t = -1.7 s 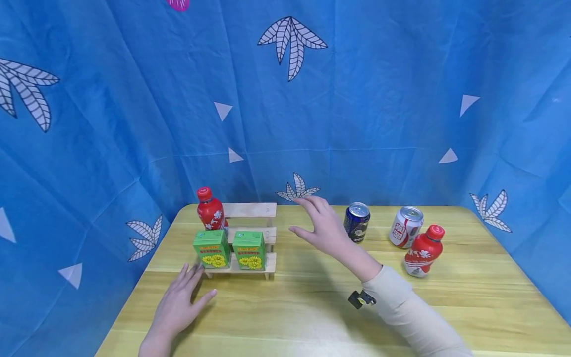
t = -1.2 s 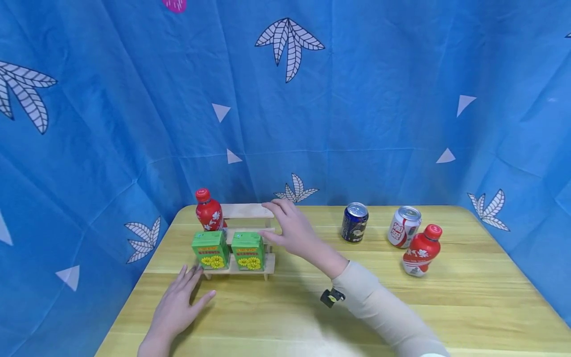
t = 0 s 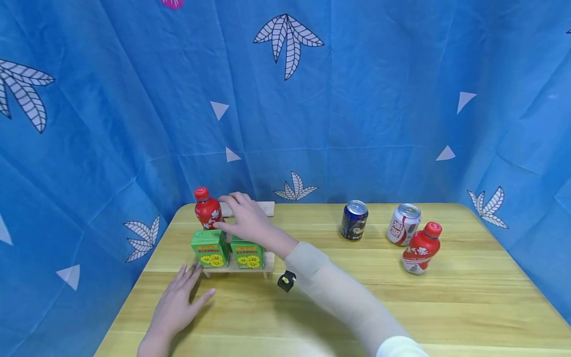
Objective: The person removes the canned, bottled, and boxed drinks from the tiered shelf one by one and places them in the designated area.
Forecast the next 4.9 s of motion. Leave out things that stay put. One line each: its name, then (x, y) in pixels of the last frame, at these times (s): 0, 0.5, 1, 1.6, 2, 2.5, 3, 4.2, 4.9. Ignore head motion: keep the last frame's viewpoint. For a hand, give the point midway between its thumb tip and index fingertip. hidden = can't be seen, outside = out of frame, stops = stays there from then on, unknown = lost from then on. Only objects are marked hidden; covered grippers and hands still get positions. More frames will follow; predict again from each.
red drink bottle: (207, 210) (208, 211) (206, 211) (208, 212) (216, 208) (229, 204) (246, 203) (283, 215) (305, 221)
right hand: (220, 211) (211, 209) (209, 210) (210, 210) (217, 206) (229, 202) (245, 200) (282, 211) (304, 217)

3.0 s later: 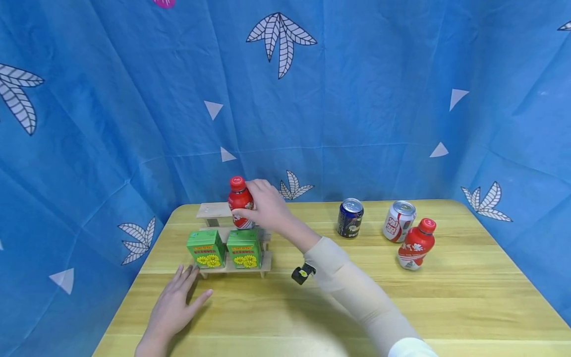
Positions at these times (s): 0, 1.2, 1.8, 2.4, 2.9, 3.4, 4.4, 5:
red drink bottle: (241, 202) (279, 214) (301, 219) (318, 226) (332, 233) (342, 236) (354, 239) (355, 239)
right hand: (240, 199) (277, 209) (300, 215) (317, 222) (331, 228) (342, 231) (355, 236) (357, 235)

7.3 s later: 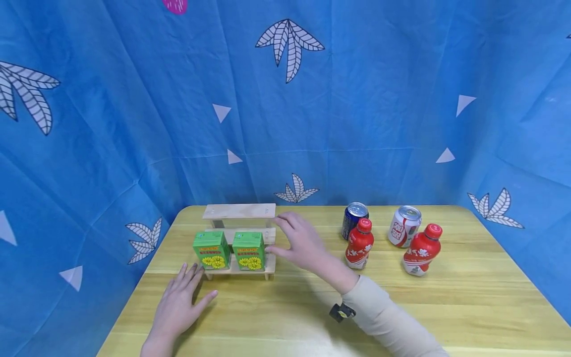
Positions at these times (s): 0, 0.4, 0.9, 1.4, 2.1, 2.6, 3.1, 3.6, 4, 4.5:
green drink carton: (249, 252) (249, 252) (249, 251) (249, 251) (251, 254) (261, 255) (283, 253) (305, 251) (328, 256) (358, 260)
right hand: (270, 233) (255, 239) (247, 242) (248, 242) (249, 246) (260, 247) (281, 244) (303, 243) (324, 248) (357, 252)

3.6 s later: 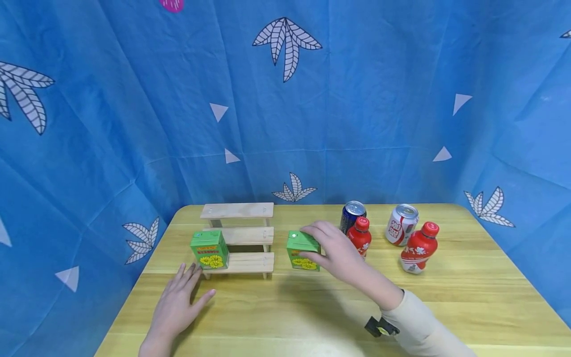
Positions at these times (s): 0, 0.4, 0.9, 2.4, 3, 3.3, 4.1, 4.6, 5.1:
green drink carton: (303, 250) (325, 255) (355, 260) (417, 274) (428, 279) stops
right hand: (301, 241) (322, 247) (354, 250) (414, 263) (430, 267) stops

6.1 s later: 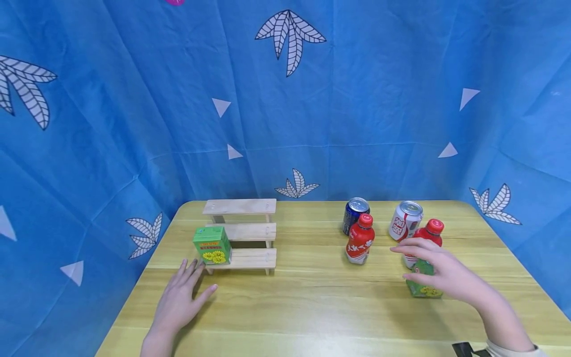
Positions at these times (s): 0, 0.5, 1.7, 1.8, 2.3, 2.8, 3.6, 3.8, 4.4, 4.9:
right hand: (396, 263) (366, 264) (298, 245) (294, 242) (273, 234) (253, 233) (227, 231) (221, 231) (210, 233) (210, 234)

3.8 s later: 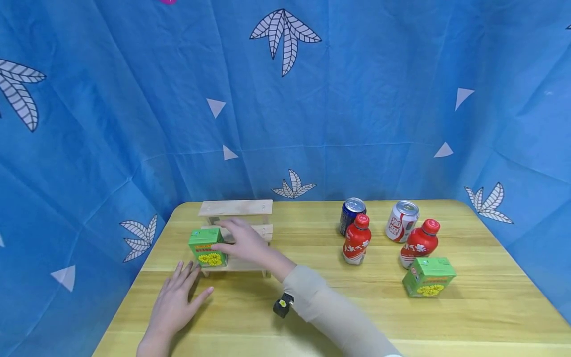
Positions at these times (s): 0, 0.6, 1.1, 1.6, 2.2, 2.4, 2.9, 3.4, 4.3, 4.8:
green drink carton: (208, 248) (207, 247) (208, 248) (207, 248) (212, 246) (214, 247) (222, 251) (233, 252) (258, 261) (273, 261)
right hand: (216, 234) (206, 236) (205, 237) (205, 237) (209, 236) (211, 237) (219, 241) (232, 244) (256, 252) (271, 253)

